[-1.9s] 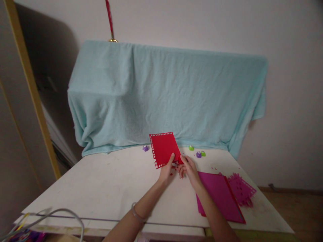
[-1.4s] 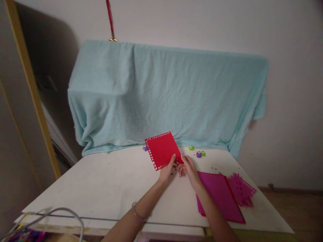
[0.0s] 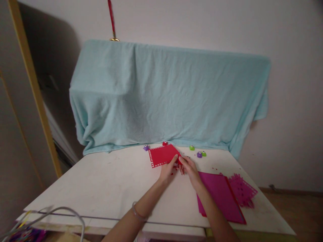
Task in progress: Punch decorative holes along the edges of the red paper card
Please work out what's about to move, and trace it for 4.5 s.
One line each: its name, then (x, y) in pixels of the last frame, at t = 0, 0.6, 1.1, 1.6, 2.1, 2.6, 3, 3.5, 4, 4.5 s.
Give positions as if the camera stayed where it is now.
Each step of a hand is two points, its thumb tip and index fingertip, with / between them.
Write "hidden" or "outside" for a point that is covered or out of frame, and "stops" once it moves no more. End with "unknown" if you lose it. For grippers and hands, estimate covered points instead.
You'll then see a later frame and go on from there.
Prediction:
small red craft punch: (180, 160) (179, 160) (178, 160) (180, 160) (187, 159) (190, 164) (191, 166) (192, 167) (198, 164) (191, 162)
left hand: (177, 155)/(180, 163) (175, 155)/(179, 162) (175, 155)/(178, 164) (175, 154)/(177, 162) (173, 154)/(177, 157) (174, 154)/(180, 160) (176, 155)/(180, 162) (176, 155)/(180, 163) (178, 156)/(181, 163) (185, 162)/(185, 161)
right hand: (180, 158)/(180, 162) (178, 159)/(177, 162) (179, 159)/(178, 163) (181, 157)/(180, 162) (190, 155)/(185, 159) (189, 159)/(187, 162) (189, 155)/(186, 162) (192, 154)/(186, 162) (199, 153)/(192, 154) (194, 152)/(185, 155)

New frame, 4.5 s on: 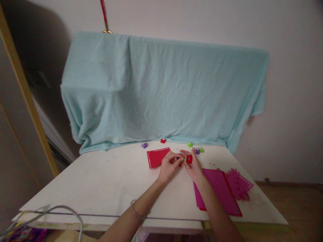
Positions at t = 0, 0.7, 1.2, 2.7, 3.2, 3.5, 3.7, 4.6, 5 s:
red paper card with punched edges: (159, 157) (160, 160) (160, 160) (160, 160) (160, 160) (160, 160) (160, 160) (172, 155) (168, 153)
small red craft punch: (189, 159) (186, 160) (185, 159) hidden (187, 161) (185, 162) (183, 162) (189, 160) (189, 161)
left hand: (183, 159)/(183, 158) (184, 162)/(186, 161) (183, 161)/(184, 161) (184, 162)/(185, 162) (167, 154)/(168, 153) unknown

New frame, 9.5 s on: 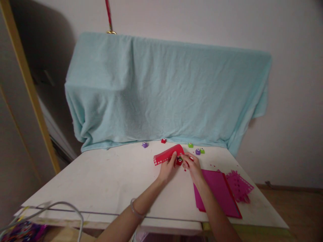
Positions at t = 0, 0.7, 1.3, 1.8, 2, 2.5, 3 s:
red paper card with punched edges: (169, 154) (169, 153) (182, 152) (179, 152) (180, 150) (170, 144) (165, 143)
small red craft punch: (191, 159) (190, 159) hidden hidden hidden (187, 155) (184, 155)
left hand: (175, 154)/(177, 162) (179, 155)/(180, 159) (183, 164)/(184, 169) (175, 152)/(175, 160) (182, 159)/(181, 164) (176, 153)/(178, 163) (172, 151)/(173, 163)
right hand: (183, 155)/(182, 157) (181, 155)/(181, 159) (190, 152)/(189, 150) (187, 153)/(186, 152) (188, 153)/(187, 152) (189, 152)/(185, 149) (185, 153)/(183, 155)

